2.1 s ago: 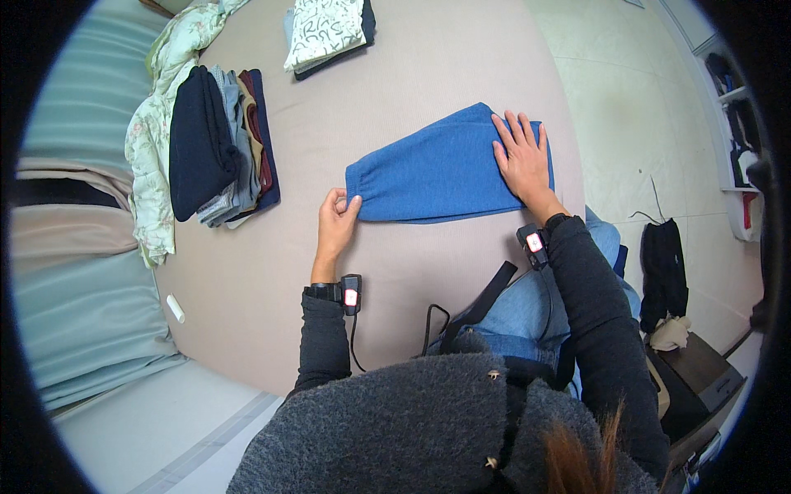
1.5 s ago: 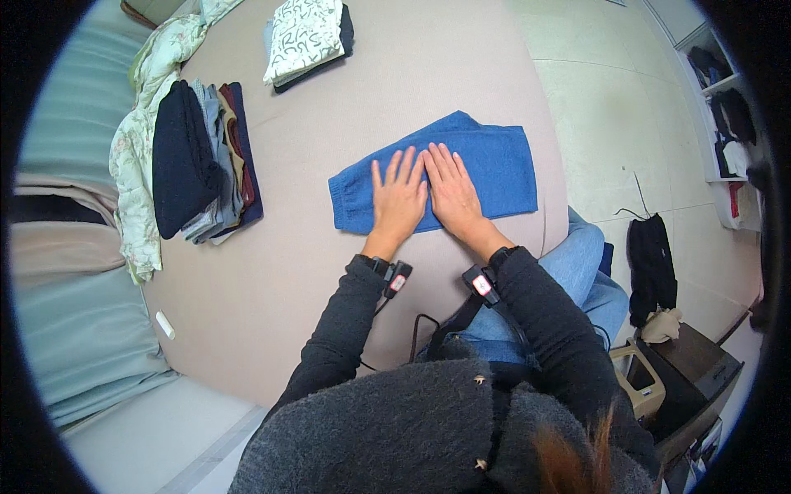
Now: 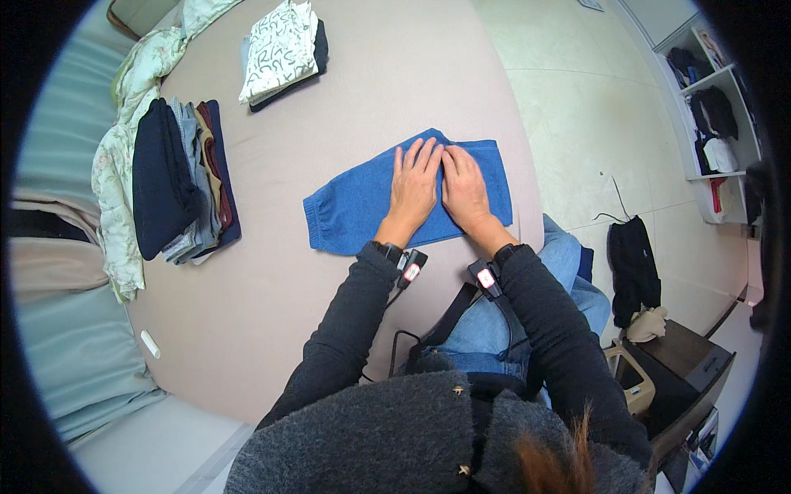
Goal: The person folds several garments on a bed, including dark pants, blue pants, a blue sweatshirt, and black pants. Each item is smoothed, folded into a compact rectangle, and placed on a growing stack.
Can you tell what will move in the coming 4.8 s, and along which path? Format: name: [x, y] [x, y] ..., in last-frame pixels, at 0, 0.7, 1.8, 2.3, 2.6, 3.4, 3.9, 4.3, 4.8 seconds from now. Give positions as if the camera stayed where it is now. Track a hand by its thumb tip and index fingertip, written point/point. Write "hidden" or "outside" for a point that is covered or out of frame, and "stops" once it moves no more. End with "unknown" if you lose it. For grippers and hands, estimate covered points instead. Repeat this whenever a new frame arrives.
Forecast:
blue pants: [386, 198] [386, 198] [413, 201] [378, 224] [399, 256] [399, 256] [399, 256] [399, 256] [400, 241]
left hand: [440, 177]/[442, 148] [414, 181]/[405, 153] [358, 192]/[340, 164] [293, 214]/[296, 206] [348, 276]/[353, 259] [313, 196]/[299, 187] [425, 206]/[423, 174] [345, 205]/[341, 177] [337, 214]/[325, 203]
right hand: [443, 174]/[442, 150] [498, 168]/[500, 139] [479, 157]/[494, 133] [528, 177]/[520, 174] [535, 218]/[518, 212] [448, 191]/[443, 164] [449, 192]/[444, 163] [449, 190]/[444, 163] [491, 204]/[499, 198]

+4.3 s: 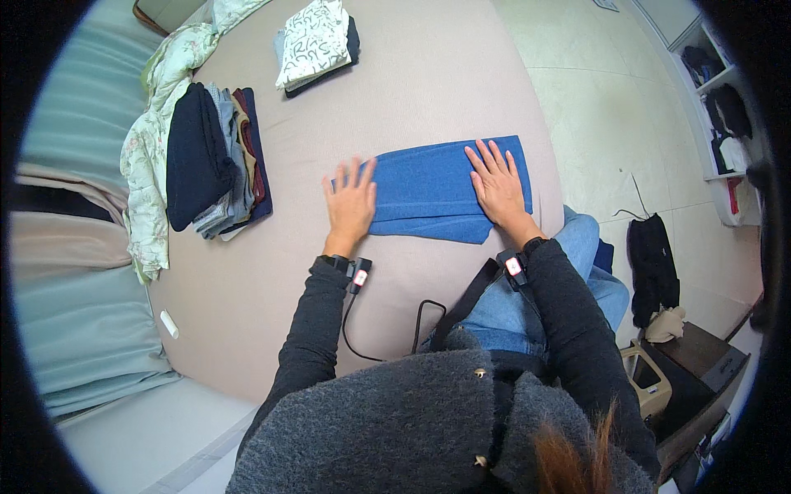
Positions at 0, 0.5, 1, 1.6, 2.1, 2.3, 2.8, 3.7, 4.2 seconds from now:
blue pants: [428, 190] [428, 196] [151, 216] [185, 148] stops
navy sweatshirt with white lettering: hidden hidden hidden hidden [618, 275] [618, 275] [587, 276] [635, 240] [713, 175]
left hand: [374, 186]/[371, 160] [367, 193]/[354, 186] [187, 245]/[192, 225] [196, 190]/[201, 193] [245, 191]/[234, 185] [434, 180]/[436, 171] [569, 253]/[577, 234] [566, 249]/[569, 231] [585, 241]/[588, 201]
right hand: [473, 174]/[469, 147] [513, 189]/[521, 184] [290, 18]/outside [500, 156]/[496, 149] [568, 210]/[562, 203] [589, 255]/[583, 249] [570, 302]/[571, 300] [663, 233]/[660, 230] unknown

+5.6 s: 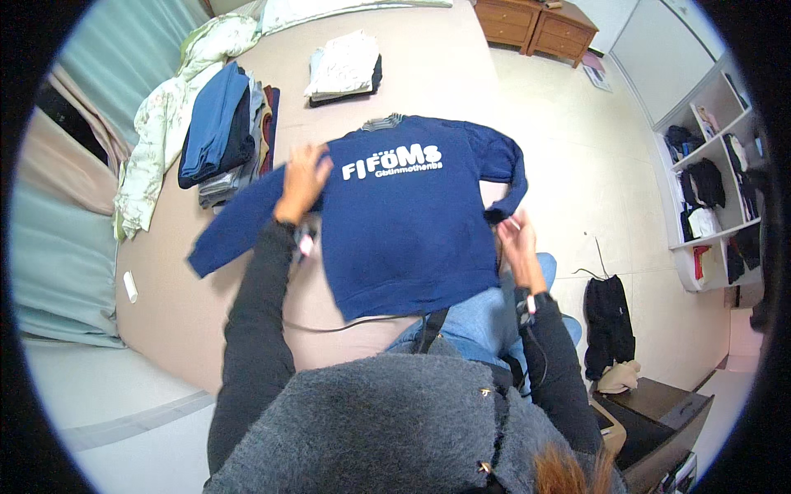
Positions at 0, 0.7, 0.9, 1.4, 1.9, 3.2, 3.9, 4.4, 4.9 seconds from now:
navy sweatshirt with white lettering: [405, 210] [395, 183] [392, 89] [390, 216] [390, 214] [397, 220] stops
left hand: [325, 163]/[320, 146] [298, 179]/[308, 177] [256, 84]/[272, 86] [309, 269]/[311, 274] [291, 184]/[285, 178] [280, 234]/[277, 214] [285, 220]/[281, 209] [400, 221]/[388, 191] [356, 233]/[340, 205]
right hand: [524, 211]/[510, 209] [481, 201]/[476, 200] [520, 80]/[519, 80] [491, 254]/[495, 244] [487, 173]/[492, 176] [487, 273]/[489, 263] [494, 246]/[499, 224] [408, 198]/[403, 174] [428, 189]/[429, 164]

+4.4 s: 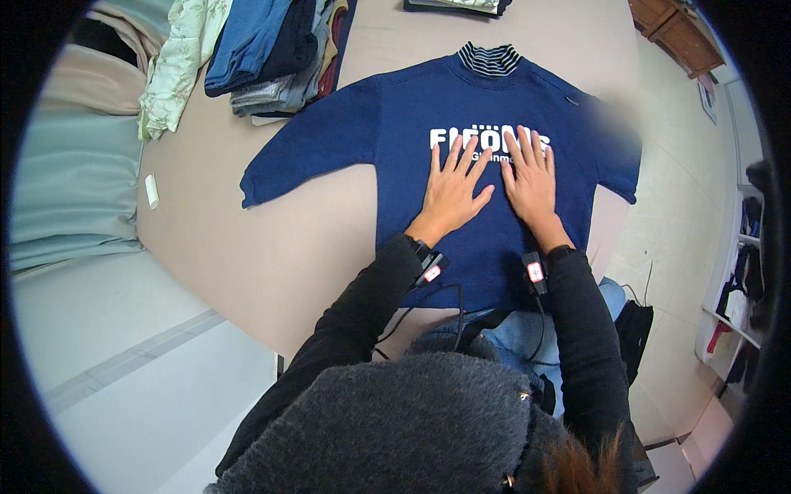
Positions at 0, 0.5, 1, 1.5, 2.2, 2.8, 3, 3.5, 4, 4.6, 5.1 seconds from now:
left hand: [489, 187]/[488, 148] [433, 184]/[422, 145] [456, 197]/[449, 157] [463, 110]/[464, 106] [478, 109]/[485, 103] [451, 71]/[458, 65] [450, 79]/[458, 67] [455, 53]/[445, 58] [450, 59]/[440, 64] [454, 55]/[446, 60] [436, 66]/[427, 71]
right hand: [506, 161]/[509, 131] [532, 159]/[543, 131] [508, 186]/[521, 153] [538, 208]/[557, 181] [504, 101]/[497, 91] [532, 77]/[529, 75] [532, 84]/[530, 75] [526, 66]/[530, 69] [531, 73]/[536, 78] [492, 94]/[498, 77] [485, 91]/[504, 60]

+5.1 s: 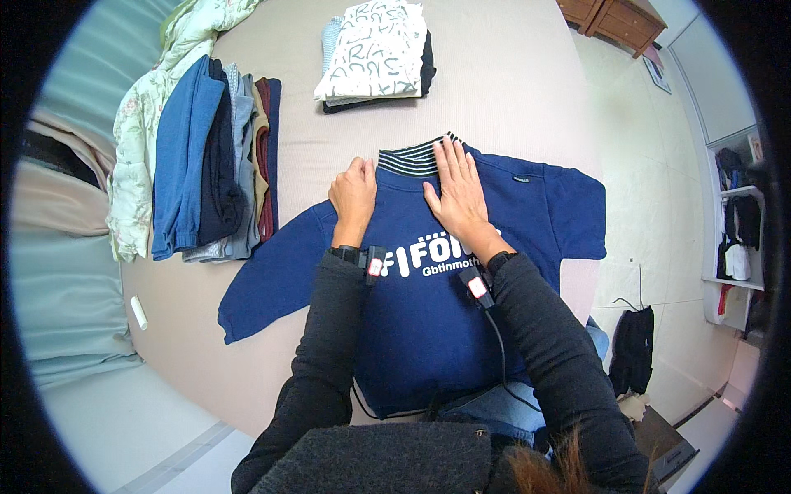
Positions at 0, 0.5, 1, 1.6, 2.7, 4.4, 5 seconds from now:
navy sweatshirt with white lettering: [433, 284] [449, 281] [449, 281] [449, 281] [462, 285] [451, 274] [447, 273]
left hand: [373, 165]/[365, 171] [429, 197]/[426, 164] [427, 188]/[426, 154] [425, 184]/[424, 150] [537, 223]/[540, 187] [407, 250]/[403, 233] [474, 244]/[481, 214]
right hand: [426, 183]/[440, 143] [434, 181]/[440, 150] [501, 197]/[503, 166] [602, 239]/[584, 249] [665, 236]/[654, 218] [562, 228]/[547, 210] [505, 211]/[505, 179]

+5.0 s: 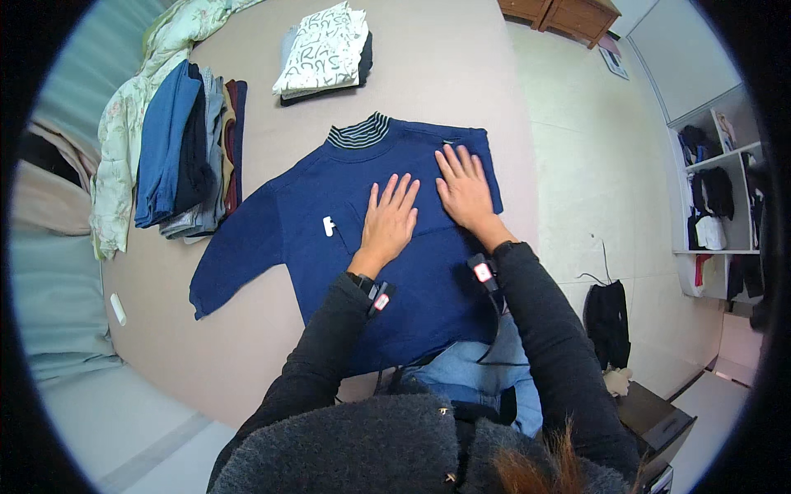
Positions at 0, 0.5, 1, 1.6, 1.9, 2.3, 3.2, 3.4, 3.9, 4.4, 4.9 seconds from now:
navy sweatshirt with white lettering: [398, 245] [398, 245] [398, 245] [389, 233] [376, 246] [390, 236] [394, 238] [398, 237] [399, 241] [401, 239] [393, 244]
left hand: [414, 209]/[417, 181] [421, 217]/[418, 180] [341, 236]/[335, 212] [204, 281]/[212, 270] [185, 271]/[194, 257] [306, 252]/[338, 258] [296, 235]/[307, 220] [298, 235]/[313, 220] [313, 238]/[324, 226] [316, 242]/[332, 235] [303, 170]/[308, 167]
right hand: [441, 179]/[439, 150] [476, 151]/[486, 127] [429, 187]/[429, 159] [369, 233]/[366, 199] [361, 215]/[366, 189] [448, 177]/[417, 180] [456, 199]/[471, 180] [458, 211]/[477, 199] [299, 179]/[323, 157] [324, 182]/[308, 169] [437, 179]/[461, 171]

